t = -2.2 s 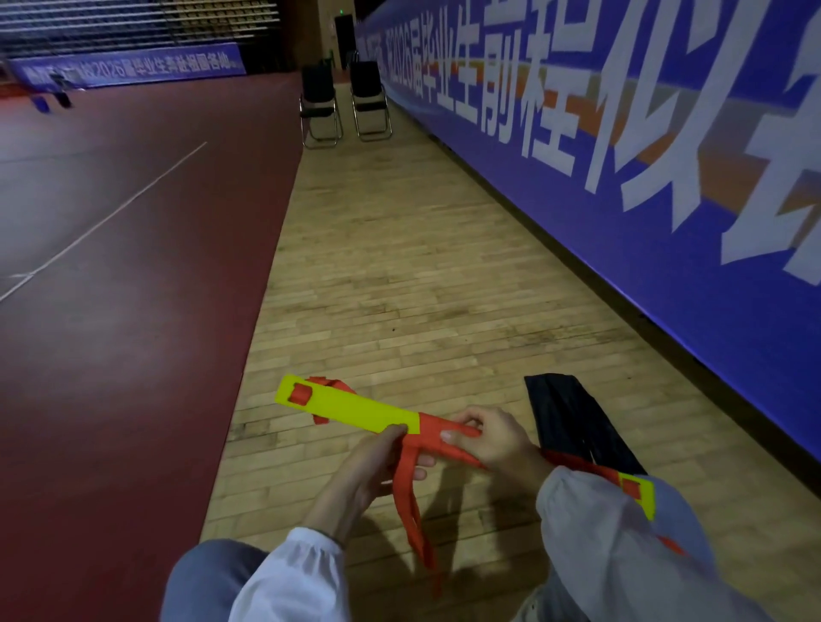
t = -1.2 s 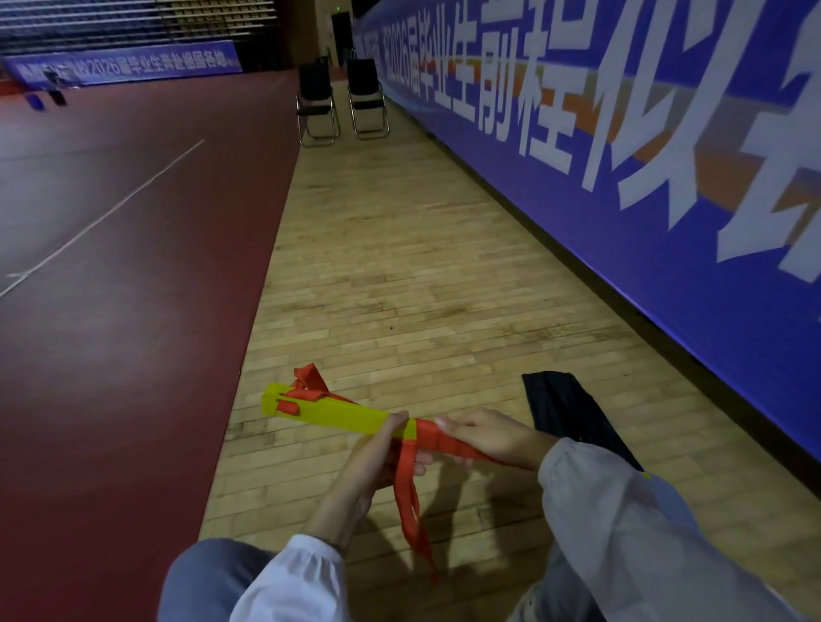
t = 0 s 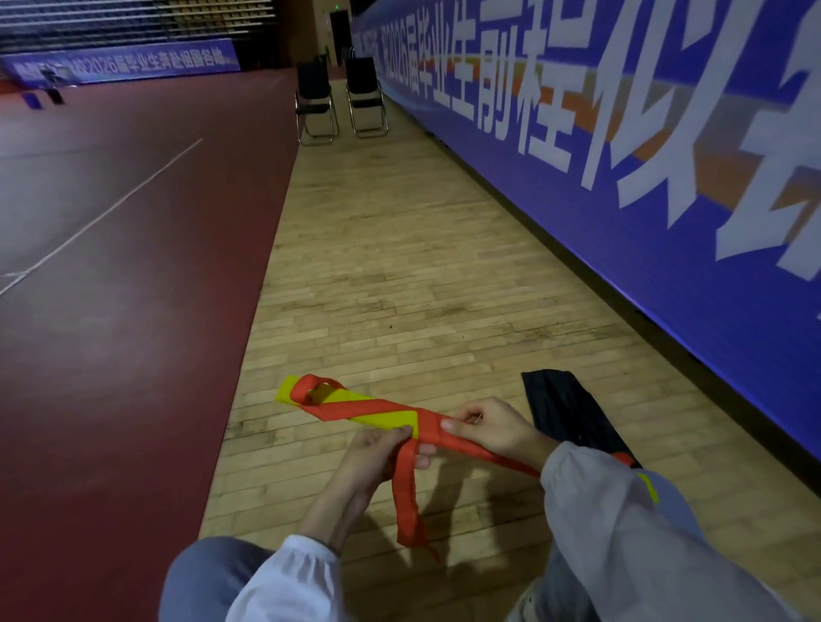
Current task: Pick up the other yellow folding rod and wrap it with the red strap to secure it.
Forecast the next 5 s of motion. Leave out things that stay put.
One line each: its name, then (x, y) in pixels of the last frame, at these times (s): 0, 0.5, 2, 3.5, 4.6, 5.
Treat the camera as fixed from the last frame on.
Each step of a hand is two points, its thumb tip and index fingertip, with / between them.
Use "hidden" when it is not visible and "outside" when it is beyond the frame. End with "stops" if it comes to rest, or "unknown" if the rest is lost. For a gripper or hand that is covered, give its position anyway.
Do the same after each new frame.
yellow folding rod with red strap: (459, 436) (459, 433) (467, 429) (463, 435) (467, 434) (472, 448)
left hand: (409, 430)/(427, 446) (402, 402)/(426, 437) (406, 401)/(424, 441) (401, 402)/(423, 437) (400, 411)/(417, 438) (403, 432)/(419, 450)
right hand: (439, 423)/(447, 429) (437, 431)/(449, 421) (436, 420)/(446, 427) (437, 439)/(451, 424) (433, 419)/(452, 438) (437, 420)/(455, 444)

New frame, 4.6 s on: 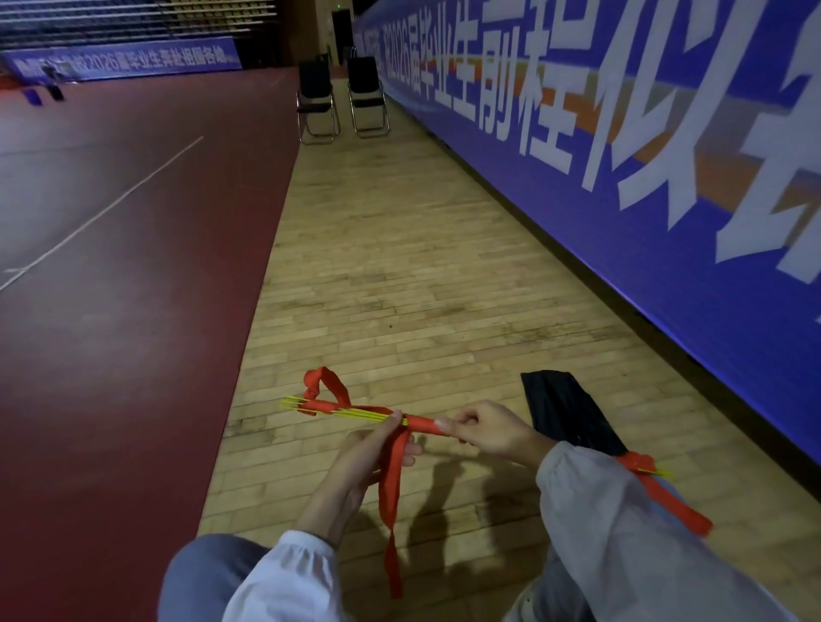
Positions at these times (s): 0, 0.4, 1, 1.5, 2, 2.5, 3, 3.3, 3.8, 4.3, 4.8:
yellow folding rod with red strap: (467, 433) (472, 447) (475, 441) (475, 446) (478, 450) (477, 438) (479, 437) (480, 444) (476, 440) (476, 443) (478, 448)
left hand: (401, 410)/(417, 437) (403, 431)/(419, 449) (404, 422)/(420, 441) (392, 408)/(415, 442) (394, 410)/(417, 438) (393, 403)/(410, 444) (394, 421)/(407, 433) (396, 426)/(411, 441) (383, 401)/(411, 454) (387, 406)/(410, 444) (389, 409)/(412, 449)
right hand: (433, 418)/(452, 437) (438, 419)/(455, 443) (442, 432)/(456, 427) (440, 446)/(458, 432) (438, 416)/(446, 447) (436, 416)/(458, 442) (437, 429)/(455, 426) (444, 425)/(456, 435) (442, 440)/(457, 431) (437, 436)/(455, 437) (439, 418)/(450, 452)

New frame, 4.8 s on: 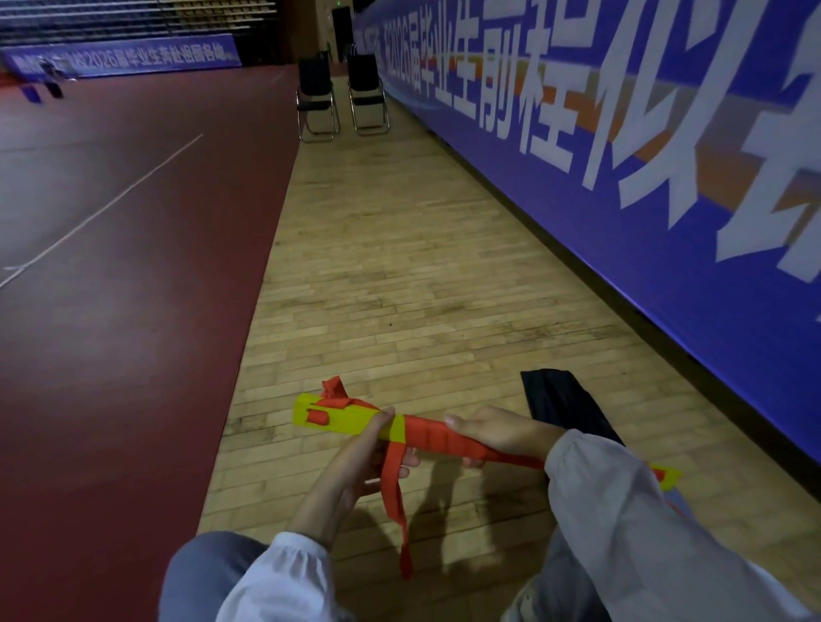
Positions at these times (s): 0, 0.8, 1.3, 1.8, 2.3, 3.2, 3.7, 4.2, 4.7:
yellow folding rod with red strap: (480, 446) (488, 452) (490, 446) (489, 443) (491, 449) stops
left hand: (391, 407)/(414, 447) (393, 423)/(413, 445) (397, 428)/(412, 441) (390, 401)/(408, 441) (392, 407)/(410, 437) (394, 421)/(406, 437) (393, 432)/(404, 439) (384, 417)/(400, 436) (382, 409)/(394, 431)
right hand: (441, 416)/(452, 450) (442, 427)/(455, 439) (445, 429)/(460, 437) (443, 444)/(459, 431) (440, 412)/(463, 432) (442, 432)/(453, 442) (443, 429)/(461, 451) (438, 443)/(452, 431) (431, 435)/(456, 439)

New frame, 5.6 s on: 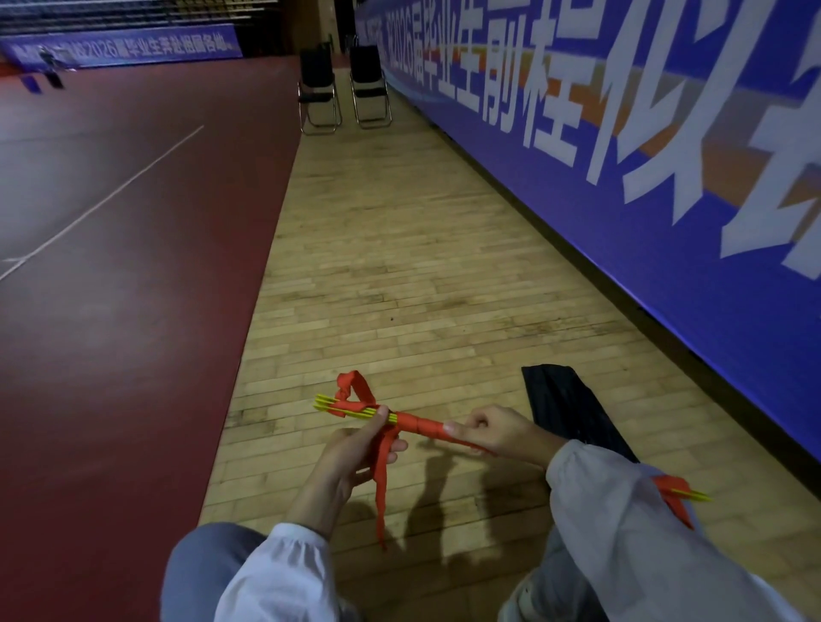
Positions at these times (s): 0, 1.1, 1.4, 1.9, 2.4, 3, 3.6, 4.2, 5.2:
yellow folding rod with red strap: (495, 445) (500, 453) (502, 455) (504, 461) (505, 462) (510, 467) (508, 468) (508, 458) (514, 463)
left hand: (388, 403)/(401, 432) (389, 430)/(401, 440) (386, 406)/(400, 440) (389, 406)/(399, 444) (388, 406)/(400, 442) (391, 431)/(397, 441) (394, 426)/(400, 442) (386, 406)/(396, 433) (391, 414)/(404, 435)
right hand: (441, 424)/(465, 448) (447, 438)/(460, 441) (445, 448)/(463, 443) (448, 462)/(465, 445) (437, 427)/(451, 447) (440, 452)/(459, 439) (445, 449)/(455, 440) (444, 456)/(455, 438) (439, 434)/(453, 454)

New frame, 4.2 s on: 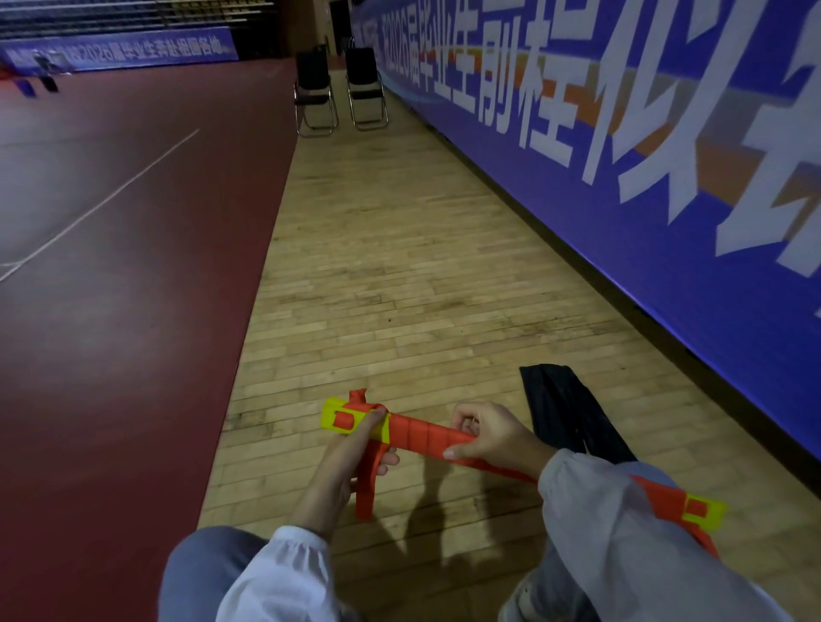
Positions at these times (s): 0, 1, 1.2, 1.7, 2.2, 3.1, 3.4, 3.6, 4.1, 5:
yellow folding rod with red strap: (505, 458) (512, 463) (511, 466) (508, 463) (513, 463) (512, 466) (514, 470) (514, 471) (513, 472) (516, 478)
left hand: (383, 407)/(393, 435) (388, 415)/(401, 437) (385, 425)/(400, 437) (383, 426)/(393, 447) (377, 407)/(394, 442) (377, 408)/(394, 442) (376, 413)/(393, 435) (371, 419)/(387, 436) (365, 418)/(382, 435) (372, 423)/(371, 439)
right hand: (442, 457)/(453, 439) (437, 435)/(451, 455) (436, 447)/(441, 447) (440, 440)/(445, 436) (442, 446)/(446, 429) (433, 424)/(449, 439) (435, 440)/(457, 444) (432, 445)/(451, 443) (430, 452)/(436, 435) (420, 473)/(423, 433)

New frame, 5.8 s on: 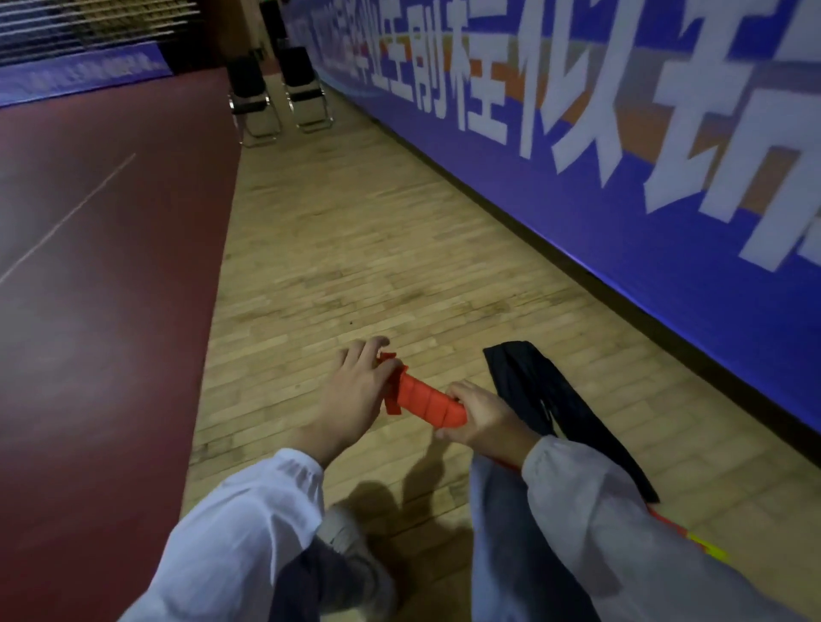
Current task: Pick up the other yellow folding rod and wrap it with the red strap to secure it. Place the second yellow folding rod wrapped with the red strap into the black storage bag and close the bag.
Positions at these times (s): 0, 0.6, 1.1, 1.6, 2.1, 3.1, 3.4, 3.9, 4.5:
yellow folding rod with red strap: (513, 449) (581, 446) (606, 490) (644, 521) (636, 500) (629, 513) (623, 513) (606, 503) (601, 498)
black drawstring storage bag: (571, 408) (571, 408) (571, 408) (579, 408) (562, 393) (557, 390) (557, 389) (554, 383) (568, 385)
left hand: (382, 391)/(395, 368) (518, 377)/(521, 376) (571, 437)/(578, 439) (608, 497)/(618, 485) (583, 472)/(599, 463) (588, 449)/(577, 444) (568, 438)/(578, 439) (572, 438)/(592, 426) (573, 448)/(582, 429)
right hand: (434, 433)/(443, 406) (541, 407)/(545, 374) (583, 454)/(593, 436) (625, 475)/(640, 458) (621, 463)/(638, 445) (617, 473)/(628, 458) (610, 475)/(622, 460) (590, 469)/(602, 449) (590, 440)/(595, 440)

